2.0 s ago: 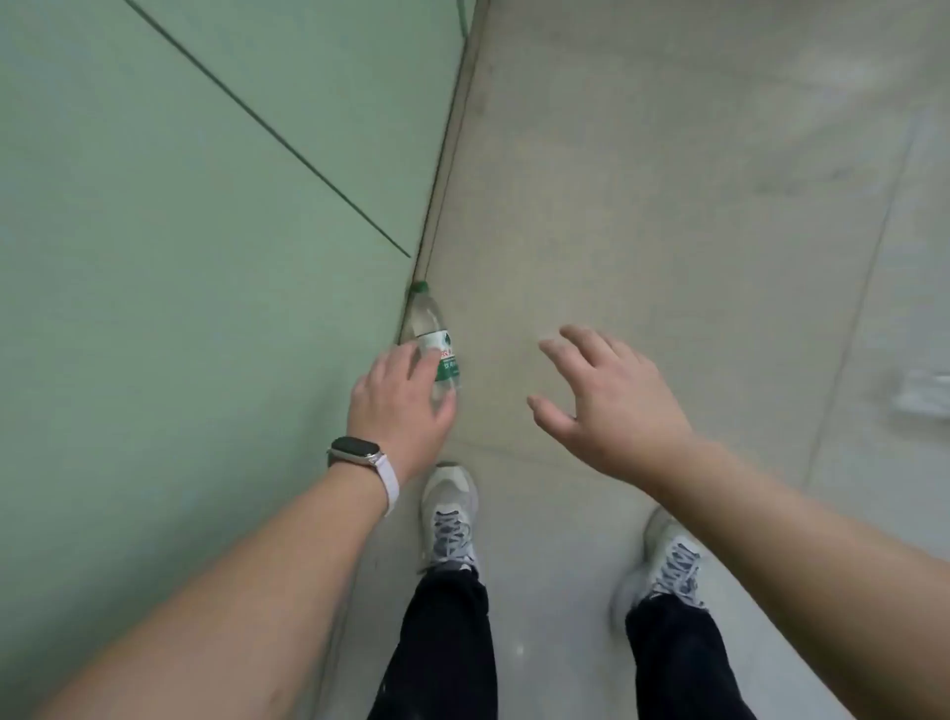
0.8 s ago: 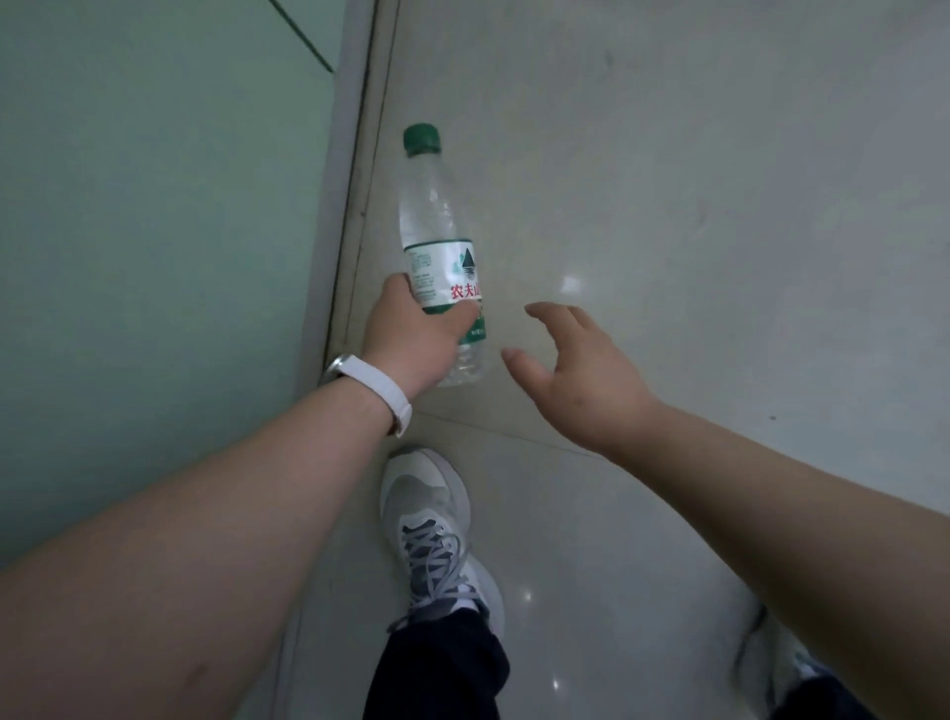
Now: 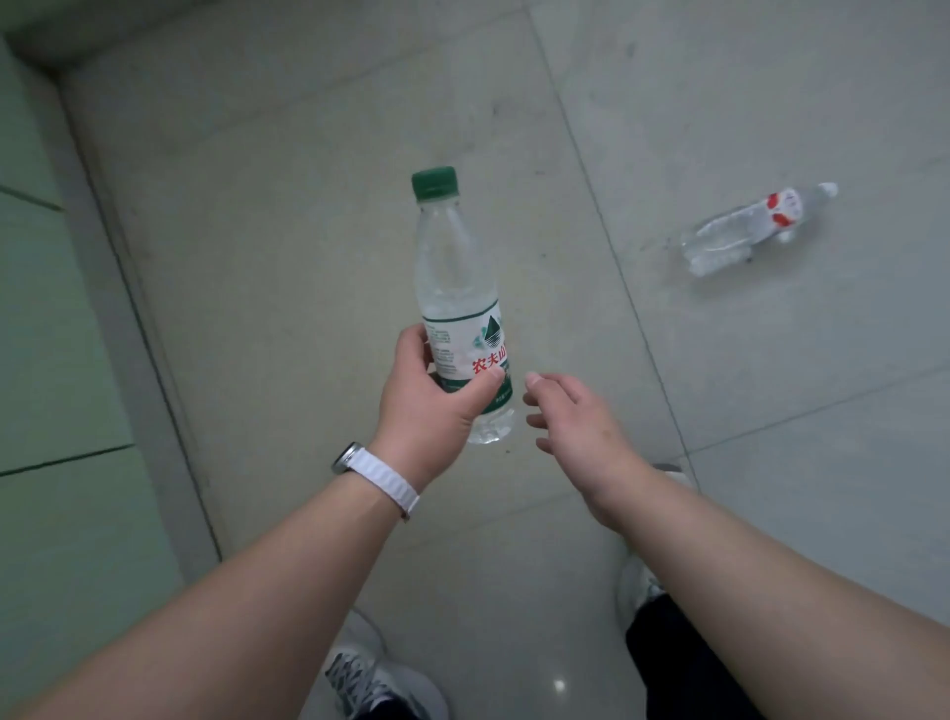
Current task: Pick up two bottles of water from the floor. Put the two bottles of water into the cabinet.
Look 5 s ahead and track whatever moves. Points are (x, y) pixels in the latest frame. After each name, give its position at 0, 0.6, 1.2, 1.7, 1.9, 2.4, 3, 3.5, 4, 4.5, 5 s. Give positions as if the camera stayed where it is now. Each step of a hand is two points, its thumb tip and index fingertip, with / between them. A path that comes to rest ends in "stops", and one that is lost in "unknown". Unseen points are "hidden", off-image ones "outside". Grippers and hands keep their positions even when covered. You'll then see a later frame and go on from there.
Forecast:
green-capped water bottle: (462, 312) (916, 95) outside outside (790, 43) (735, 98) outside hidden hidden hidden hidden
red-label water bottle with white cap: (754, 230) (754, 230) (754, 230) (754, 230) (754, 230) (745, 241) (854, 152) outside hidden hidden hidden
left hand: (502, 374)/(458, 335) (809, 233)/(764, 183) (811, 88)/(781, 39) (768, 90)/(745, 49) (735, 145)/(718, 107) (691, 179)/(680, 143) (805, 65)/(782, 12) unknown
right hand: (526, 372)/(519, 385) (894, 249)/(866, 267) (826, 123)/(803, 142) (795, 130)/(793, 153) (770, 167)/(795, 188) (742, 191)/(775, 229) (865, 104)/(910, 96) unknown

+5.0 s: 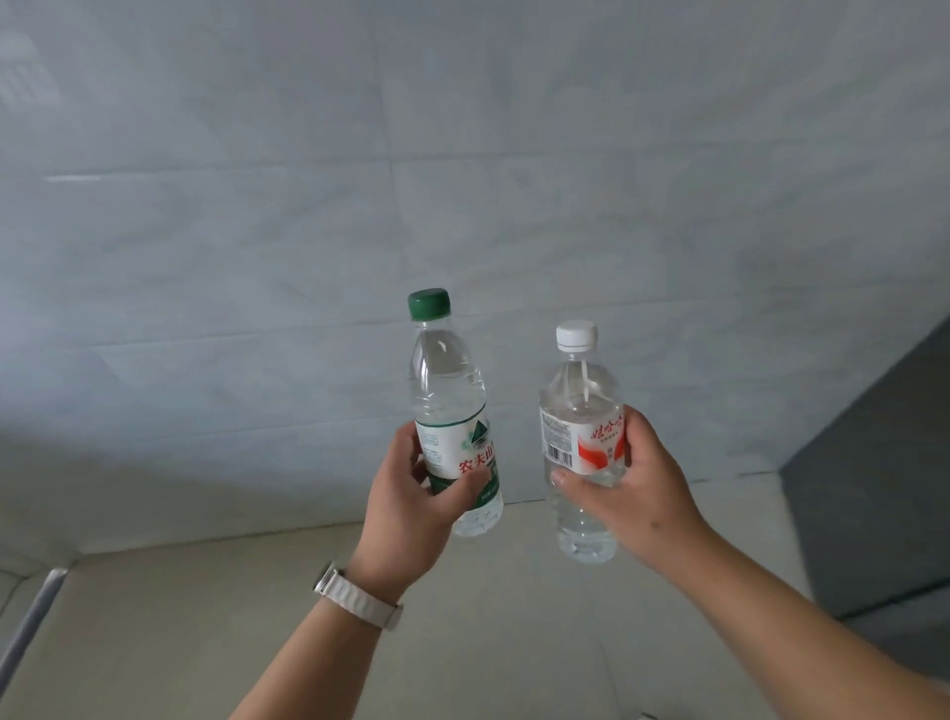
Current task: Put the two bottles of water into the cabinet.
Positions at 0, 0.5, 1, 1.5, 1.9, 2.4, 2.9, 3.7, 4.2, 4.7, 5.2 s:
green-capped water bottle: (454, 416) (823, 430) outside outside outside outside outside hidden hidden hidden outside
red-label water bottle with white cap: (583, 442) outside outside outside outside outside hidden hidden hidden hidden hidden
left hand: (480, 477)/(453, 435) (828, 500)/(805, 443) outside outside outside outside outside unknown
right hand: (554, 479)/(582, 422) outside outside outside outside outside unknown

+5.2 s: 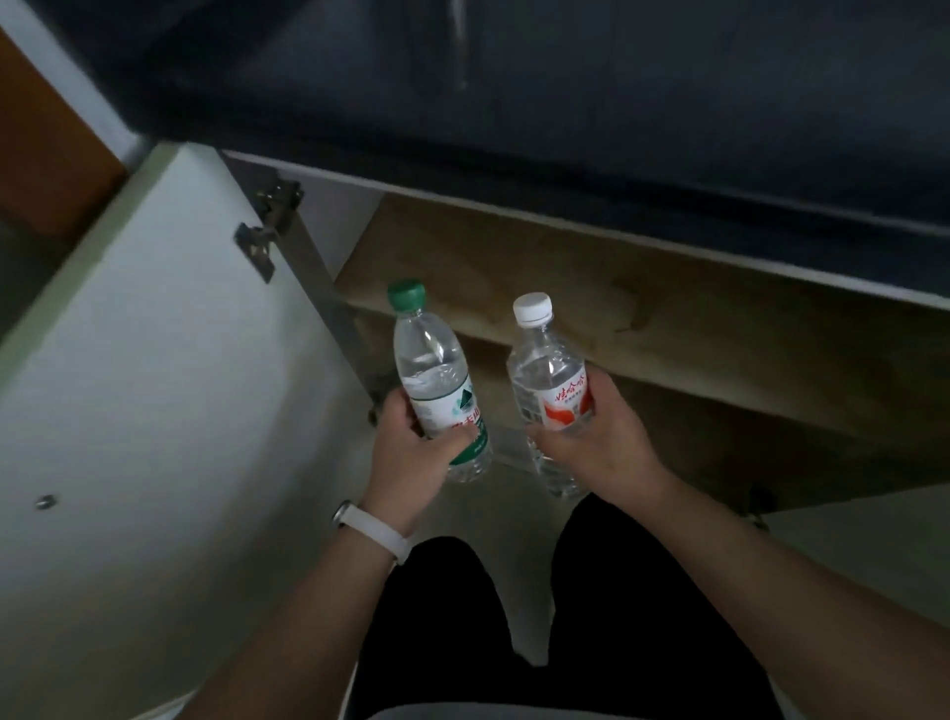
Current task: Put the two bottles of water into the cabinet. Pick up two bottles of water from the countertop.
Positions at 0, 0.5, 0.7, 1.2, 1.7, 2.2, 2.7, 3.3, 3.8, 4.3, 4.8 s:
green-capped water bottle: (439, 384) (456, 309) (462, 267) (467, 209) (465, 205) (467, 206) (467, 206) hidden hidden hidden hidden
red-label water bottle with white cap: (551, 396) (568, 320) (575, 277) (569, 211) (566, 205) (568, 212) (568, 212) hidden hidden hidden hidden
left hand: (477, 430)/(440, 388) (483, 350)/(451, 317) (490, 308)/(459, 275) (491, 238)/(459, 199) (488, 232)/(457, 193) (481, 269)/(461, 227) (495, 350)/(493, 307) (536, 428)/(518, 368) unknown
right hand: (525, 433)/(554, 371) (543, 348)/(575, 307) (548, 302)/(584, 262) (540, 220)/(589, 181) (536, 214)/(587, 179) (551, 247)/(583, 214) (569, 338)/(576, 295) (749, 447)/(712, 387) unknown

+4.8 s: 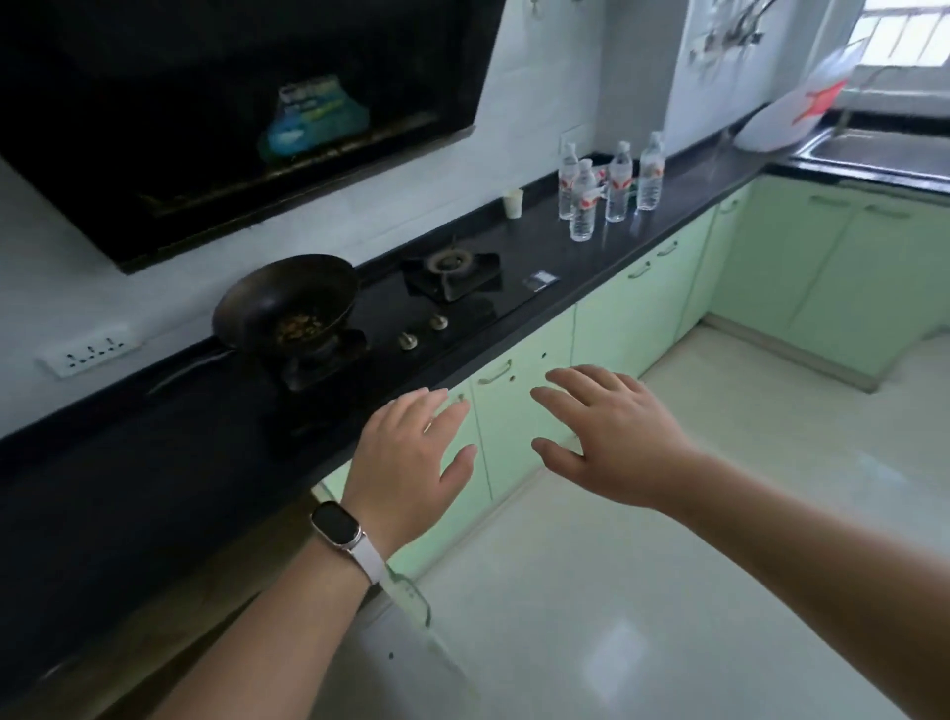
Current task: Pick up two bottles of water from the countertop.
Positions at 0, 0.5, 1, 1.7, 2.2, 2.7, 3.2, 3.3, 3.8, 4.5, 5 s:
red-label water bottle with white cap: (583, 200) (583, 200) (583, 200) (583, 200) (583, 200) (583, 200) (582, 202) (582, 202) (585, 201) (604, 203) (663, 259)
red-label water bottle with white cap: (619, 183) (619, 183) (619, 183) (619, 183) (619, 183) (619, 183) (619, 183) (619, 183) (616, 185) (608, 186) (641, 220)
left hand: (465, 447)/(456, 411) (617, 342)/(607, 317) (608, 248)/(607, 235) (632, 197)/(630, 186) (651, 173)/(640, 171) (604, 198)/(587, 191) (598, 199)/(574, 193) (598, 197)/(574, 193) (601, 196)/(579, 189) (616, 197)/(593, 191) (673, 247)/(655, 251)
right hand: (541, 444)/(546, 406) (696, 342)/(699, 316) (662, 237)/(675, 226) (682, 189)/(689, 183) (709, 149)/(703, 150) (666, 162)/(664, 152) (629, 176)/(633, 165) (628, 180)/(631, 167) (620, 183)/(616, 174) (617, 183)/(605, 175) (658, 222)/(640, 208)

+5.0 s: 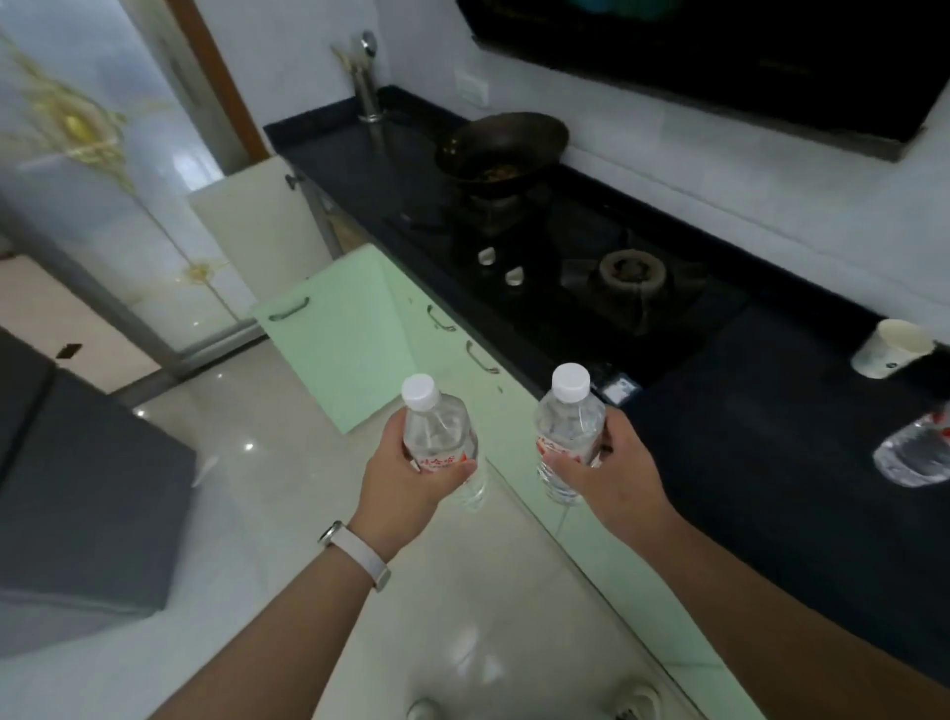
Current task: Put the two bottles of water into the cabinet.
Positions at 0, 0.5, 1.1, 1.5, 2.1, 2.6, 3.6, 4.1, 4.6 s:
red-label water bottle with white cap: (442, 442) (120, 487) (61, 427) (57, 328) outside outside (110, 140) (124, 129) (138, 132)
red-label water bottle with white cap: (568, 435) (236, 447) (157, 365) (155, 277) (62, 246) outside (142, 121) (139, 116) (149, 126)
left hand: (470, 466)/(434, 414) (164, 490)/(121, 453) (102, 432)/(61, 410) (95, 334)/(58, 319) (20, 301)/(2, 297) outside (135, 163)/(128, 144) (152, 152)/(151, 135) (162, 154)/(171, 145)
right hand: (546, 457)/(572, 419) (221, 472)/(258, 422) (145, 385)/(174, 357) (146, 295)/(167, 275) (59, 263)/(91, 252) (28, 230)/(29, 208) (157, 145)/(172, 137) (166, 145)/(182, 135) (173, 154)/(194, 150)

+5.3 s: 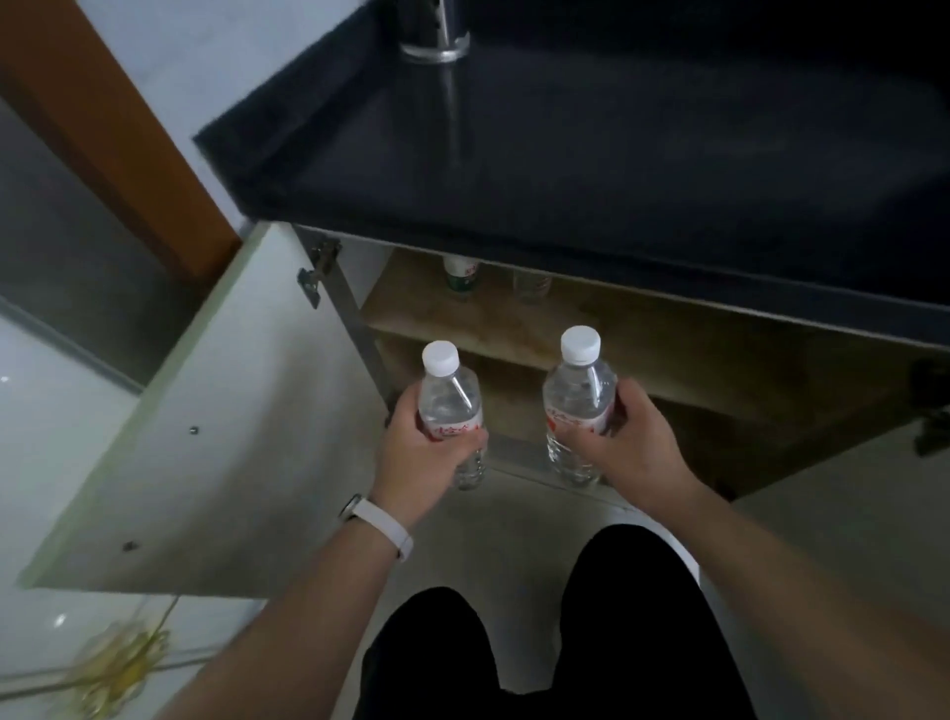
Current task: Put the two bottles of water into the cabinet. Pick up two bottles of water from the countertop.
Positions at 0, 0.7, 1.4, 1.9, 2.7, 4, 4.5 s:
red-label water bottle with white cap: (451, 416) (514, 348) (500, 282) (509, 289) (509, 289) (509, 289) hidden
red-label water bottle with white cap: (577, 407) (598, 358) (573, 289) (592, 300) (592, 300) hidden hidden
left hand: (488, 434)/(454, 385) (531, 350)/(508, 317) (526, 280)/(497, 244) (514, 302)/(496, 273) (494, 424)/(482, 380) unknown
right hand: (554, 428)/(581, 399) (589, 356)/(611, 329) (575, 279)/(603, 253) (584, 304)/(604, 274) (611, 418)/(620, 370) unknown

